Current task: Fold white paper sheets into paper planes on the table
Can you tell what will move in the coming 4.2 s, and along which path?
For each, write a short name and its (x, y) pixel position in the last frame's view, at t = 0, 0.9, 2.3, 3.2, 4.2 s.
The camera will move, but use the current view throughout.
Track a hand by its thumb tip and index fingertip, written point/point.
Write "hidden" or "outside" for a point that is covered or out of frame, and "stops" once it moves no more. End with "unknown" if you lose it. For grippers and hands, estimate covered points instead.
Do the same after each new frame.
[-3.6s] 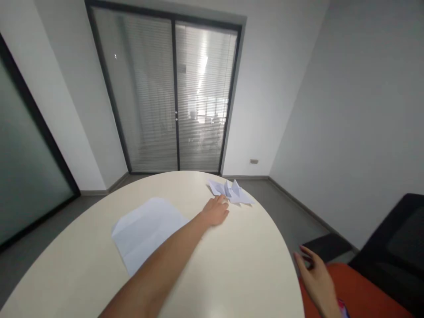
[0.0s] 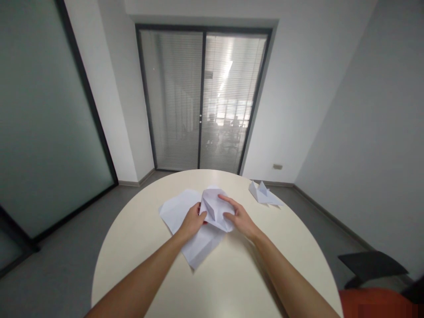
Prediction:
white paper boat: (217, 209) (211, 214) (212, 211) (207, 197) (209, 196)
left hand: (208, 212)/(209, 208) (200, 201)/(199, 204) (209, 207)/(202, 195) (187, 190)/(195, 190) (182, 194)/(179, 204)
right hand: (225, 216)/(218, 197) (218, 212)/(215, 206) (220, 213)/(216, 195) (231, 199)/(231, 187) (240, 194)/(241, 193)

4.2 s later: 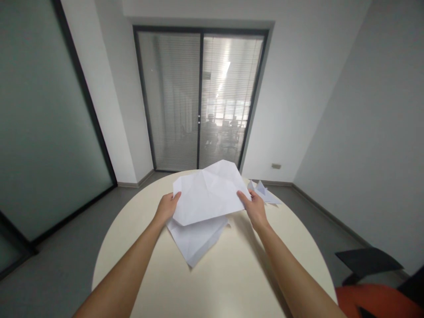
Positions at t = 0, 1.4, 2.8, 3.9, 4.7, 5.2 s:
white paper boat: (209, 193) (194, 220) (209, 234) (207, 241) stops
white paper boat: (252, 187) (252, 187) (257, 192) (202, 200) (206, 206) (206, 203)
creased white paper sheet: (194, 238) (201, 256) hidden hidden hidden hidden
left hand: (182, 193)/(180, 202) (176, 196)/(168, 188) (216, 228)/(220, 217) unknown
right hand: (238, 191)/(239, 191) (209, 231)/(206, 240) (260, 201)/(259, 193) (210, 216)/(205, 210) (219, 210)/(216, 211) (221, 207)/(218, 209)

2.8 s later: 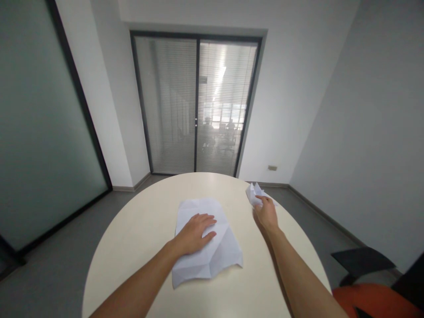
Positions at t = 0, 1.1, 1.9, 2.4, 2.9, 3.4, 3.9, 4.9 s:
white paper boat: (207, 241) (204, 251) stops
white paper boat: (254, 196) (199, 208) (203, 214) (203, 210) (203, 213) (212, 217) (215, 219) (199, 207)
right hand: (258, 205)/(256, 197) (207, 222)/(203, 217) (216, 216)/(214, 217) (218, 213)/(216, 214) (223, 211)/(218, 210) (235, 208)/(225, 208) (236, 208)/(227, 206) (209, 225)/(205, 222)

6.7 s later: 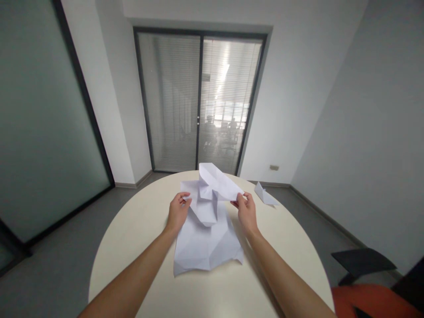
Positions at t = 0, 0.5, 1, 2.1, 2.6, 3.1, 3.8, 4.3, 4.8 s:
white paper boat: (211, 193) (215, 188) (218, 200) (215, 218) (211, 234) (207, 228) (206, 231) stops
white paper boat: (264, 195) (264, 195) (264, 195) (264, 195) (264, 195) (264, 195) (263, 194) (232, 178) (200, 201)
left hand: (192, 199)/(189, 195) (194, 199)/(191, 200) (196, 200)/(189, 190) (196, 206)/(196, 203) (197, 209)/(197, 209) (186, 218)/(185, 203) (212, 255)/(218, 231) (209, 205)/(207, 200) (201, 212)/(201, 203)
right hand: (238, 192)/(239, 194) (245, 190)/(245, 191) (253, 188)/(251, 187) (253, 189)/(251, 191) (238, 194)/(234, 194) (230, 218)/(229, 201) (266, 205)/(264, 202) (237, 197)/(235, 190) (212, 218)/(209, 220)

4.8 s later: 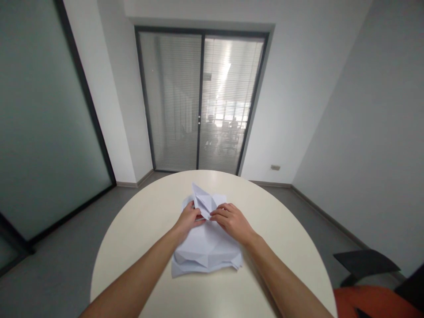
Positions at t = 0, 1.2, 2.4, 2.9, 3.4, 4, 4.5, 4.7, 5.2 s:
white paper boat: (205, 201) (204, 203) (217, 211) (213, 208) (208, 212) (209, 208) (208, 214) (213, 217) (216, 220)
left hand: (203, 212)/(203, 203) (206, 203)/(203, 197) (203, 212)/(205, 214) (199, 205)/(199, 206) (193, 197)/(194, 199) (196, 195)/(194, 199) (196, 208)/(198, 196) (204, 203)/(208, 200) (211, 207)/(214, 201)
right hand: (214, 218)/(211, 220) (220, 209)/(216, 205) (236, 200)/(235, 199) (237, 200)/(236, 198) (223, 218)/(219, 212) (223, 215)/(216, 216) (216, 215)/(214, 212) (216, 213)/(215, 208) (219, 205)/(220, 208)

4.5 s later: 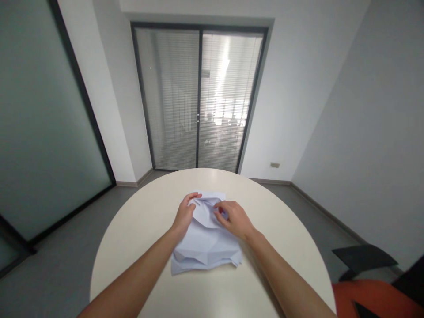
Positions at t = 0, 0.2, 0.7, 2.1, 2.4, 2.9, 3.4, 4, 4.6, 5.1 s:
white paper boat: (207, 212) (212, 216) (215, 220) (204, 195) (210, 190) (205, 212) (212, 194) (209, 203) (216, 212) (211, 197)
left hand: (196, 206)/(198, 194) (204, 201)/(208, 198) (211, 205)/(214, 199) (187, 192)/(188, 189) (186, 192)/(188, 188) (191, 196)/(194, 197) (188, 191)/(189, 191) (198, 200)/(197, 194) (202, 201)/(201, 198) (194, 191)/(193, 191)
right hand: (216, 213)/(214, 210) (216, 211)/(215, 206) (219, 203)/(219, 206) (225, 204)/(225, 211) (236, 194)/(234, 196) (225, 205)/(222, 204) (241, 190)/(239, 185) (234, 194)/(232, 196) (238, 196)/(239, 194) (238, 188)/(223, 190)

